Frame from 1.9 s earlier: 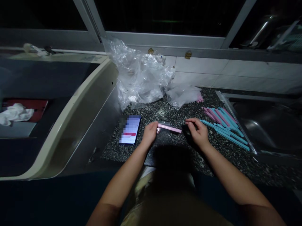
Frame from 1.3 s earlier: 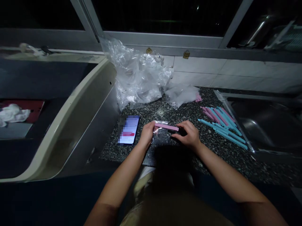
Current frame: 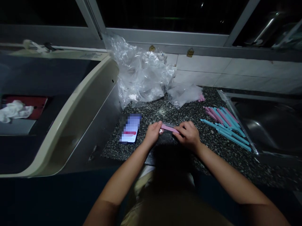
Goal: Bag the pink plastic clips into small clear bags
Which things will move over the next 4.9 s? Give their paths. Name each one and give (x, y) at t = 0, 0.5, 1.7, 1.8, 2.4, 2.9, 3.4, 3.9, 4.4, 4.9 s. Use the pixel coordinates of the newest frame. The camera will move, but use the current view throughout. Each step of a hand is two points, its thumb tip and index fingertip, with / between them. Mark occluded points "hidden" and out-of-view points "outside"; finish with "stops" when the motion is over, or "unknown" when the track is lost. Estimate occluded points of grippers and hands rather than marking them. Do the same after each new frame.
pink plastic sealing clip: (170, 129) (170, 129) (171, 129) (171, 129) (171, 128) (175, 125) (181, 124) (181, 122) (182, 125) (182, 127)
small clear plastic bag: (168, 134) (168, 134) (167, 134) (167, 134) (167, 132) (165, 130) stops
left hand: (163, 121)/(163, 131) (163, 121)/(163, 132) (163, 120)/(165, 129) (163, 120)/(165, 129) (161, 118)/(162, 128) (158, 115)/(159, 125) (155, 114)/(157, 123) (154, 114)/(154, 124) (156, 115)/(156, 127) (158, 117)/(159, 126)
right hand: (173, 132)/(173, 128) (174, 132)/(174, 130) (174, 133)/(174, 131) (174, 133)/(174, 131) (175, 133)/(175, 129) (184, 127)/(183, 125) (189, 124)/(188, 122) (188, 123)/(187, 122) (182, 127)/(181, 124) (180, 127)/(180, 127)

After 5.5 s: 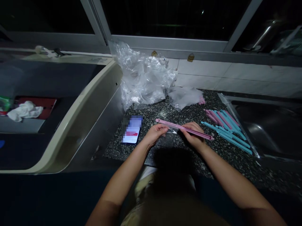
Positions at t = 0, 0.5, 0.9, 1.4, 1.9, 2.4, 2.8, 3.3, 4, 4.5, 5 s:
pink plastic sealing clip: (184, 129) (181, 131) (180, 132) (179, 131) (174, 129) (169, 129) (169, 128) (170, 128) (170, 127) (171, 126) (173, 123)
left hand: (170, 130)/(169, 129) (168, 127)/(165, 131) (168, 127)/(164, 130) (168, 127)/(164, 129) (168, 127)/(165, 130) (168, 129)/(167, 129) (169, 129)/(167, 129) (170, 130)/(168, 128) (171, 130)/(168, 128) (161, 124)/(158, 125) (163, 125)/(164, 126)

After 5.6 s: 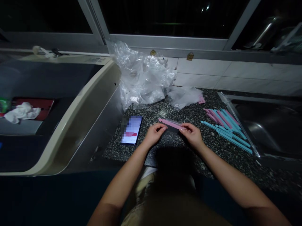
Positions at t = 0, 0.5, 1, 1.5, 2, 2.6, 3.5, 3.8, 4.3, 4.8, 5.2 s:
pink plastic sealing clip: (172, 124) (171, 125) (170, 129) (170, 129) (170, 129) (177, 122) (170, 127) (168, 126) (165, 123) (170, 127) (180, 123)
small clear plastic bag: (172, 129) (172, 128) (170, 131) (170, 131) (170, 131) (175, 126) (170, 130) (168, 130) (166, 128) (170, 130) (179, 126)
left hand: (165, 128)/(167, 128) (166, 127)/(166, 126) (166, 127)/(164, 126) (166, 127)/(163, 126) (166, 126)/(164, 127) (170, 131)/(167, 135) (170, 129)/(167, 129) (165, 125)/(163, 127) (162, 123)/(160, 124) (167, 126)/(164, 127) (179, 120)/(175, 121)
right hand: (179, 129)/(179, 126) (178, 130)/(179, 128) (174, 133)/(175, 132) (174, 133)/(175, 134) (174, 133)/(175, 133) (181, 127)/(182, 127) (175, 132)/(175, 131) (172, 135)/(172, 131) (169, 138)/(171, 141) (176, 131)/(176, 127) (184, 127)/(183, 125)

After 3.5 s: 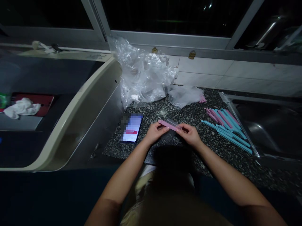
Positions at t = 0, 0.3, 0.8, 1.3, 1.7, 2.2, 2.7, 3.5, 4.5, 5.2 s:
pink plastic sealing clip: (170, 126) (169, 125) (166, 122) (171, 126) (181, 121) (212, 95) (208, 97) stops
small clear plastic bag: (171, 129) (169, 129) (166, 126) (171, 129) (179, 125) (209, 98) (205, 99) stops
small clear plastic bag: hidden hidden hidden hidden hidden hidden hidden hidden (141, 109) (180, 119)
left hand: (170, 128)/(168, 128) (166, 124)/(164, 125) (163, 121)/(161, 122) (168, 125)/(165, 126) (180, 119)/(176, 120) (209, 101)/(208, 100) (198, 104)/(199, 99) (151, 106)/(150, 106) (145, 106)/(142, 108) (173, 112)/(173, 113)
right hand: (175, 130)/(175, 129) (173, 134)/(173, 129) (169, 137)/(171, 139) (177, 130)/(176, 126) (185, 126)/(184, 124) (213, 100)/(213, 101) (209, 101)/(212, 103) (160, 112)/(159, 111) (141, 111)/(145, 108) (188, 118)/(186, 119)

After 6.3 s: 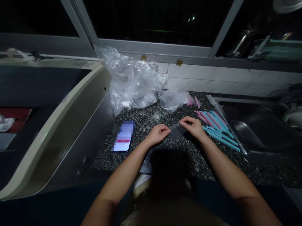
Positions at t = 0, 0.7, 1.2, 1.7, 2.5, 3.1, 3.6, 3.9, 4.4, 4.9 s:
small clear plastic bag: (177, 131) (179, 131) (176, 134) (172, 133) (167, 131) (169, 134) (163, 128) (163, 128) (171, 134) (171, 133)
left hand: (170, 130)/(169, 134) (173, 133)/(171, 137) (173, 130)/(172, 135) (172, 128)/(171, 129) (162, 121)/(159, 124) (168, 129)/(167, 131) (158, 119)/(158, 121) (158, 119)/(158, 121) (168, 128)/(168, 131) (168, 127)/(167, 130)
right hand: (180, 122)/(180, 124) (182, 122)/(182, 124) (176, 124)/(177, 126) (173, 129)/(175, 131) (174, 127)/(176, 129) (172, 130)/(175, 132) (171, 131)/(173, 133) (170, 134)/(172, 135) (173, 128)/(175, 130) (174, 128)/(175, 129)

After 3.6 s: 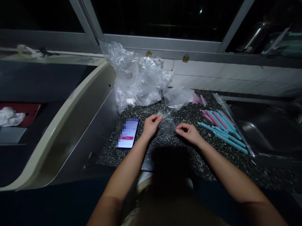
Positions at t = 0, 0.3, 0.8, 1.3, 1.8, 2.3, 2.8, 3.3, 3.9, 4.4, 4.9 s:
small clear plastic bag: (168, 126) (167, 126) (175, 133) (175, 132) (174, 133) (175, 134) (174, 134) (177, 132) (176, 133) (176, 127) (171, 124)
left hand: (162, 117)/(162, 120) (162, 117)/(162, 120) (173, 127)/(172, 129) (172, 126)/(171, 128) (173, 127)/(172, 129) (174, 128)/(173, 130) (172, 127)/(172, 129) (175, 132)/(174, 134) (174, 132)/(174, 134) (172, 127)/(172, 127) (170, 121)/(167, 124)
right hand: (175, 130)/(177, 132) (175, 132)/(176, 134) (177, 127)/(179, 129) (178, 127)/(179, 127) (178, 128)/(179, 131) (176, 128)/(178, 131) (176, 128)/(177, 129) (179, 125)/(180, 128) (178, 127)/(178, 127) (180, 125)/(181, 128) (213, 113)/(216, 115)

